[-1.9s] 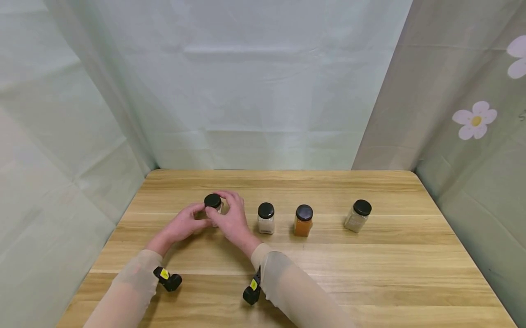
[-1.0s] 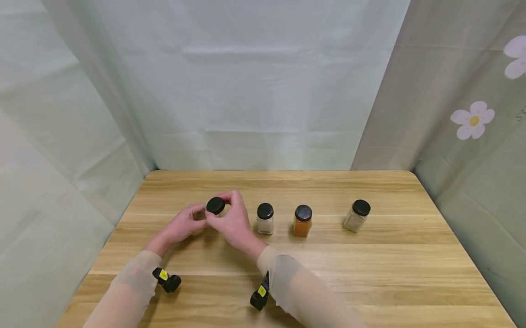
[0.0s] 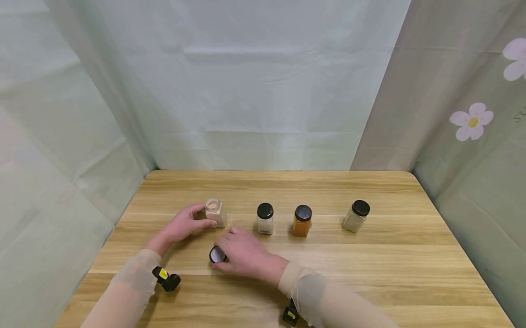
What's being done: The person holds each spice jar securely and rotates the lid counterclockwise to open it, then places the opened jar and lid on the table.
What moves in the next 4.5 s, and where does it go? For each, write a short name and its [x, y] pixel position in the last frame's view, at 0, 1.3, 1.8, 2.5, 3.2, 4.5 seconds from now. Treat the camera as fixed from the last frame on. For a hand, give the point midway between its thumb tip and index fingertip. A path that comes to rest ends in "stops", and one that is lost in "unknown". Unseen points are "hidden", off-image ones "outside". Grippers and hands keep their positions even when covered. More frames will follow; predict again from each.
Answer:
left hand: [206, 214] [207, 214] [206, 213] [203, 209] [212, 200] [254, 218]
right hand: [205, 259] [199, 261] [196, 261] [223, 230] [264, 202] [252, 207]

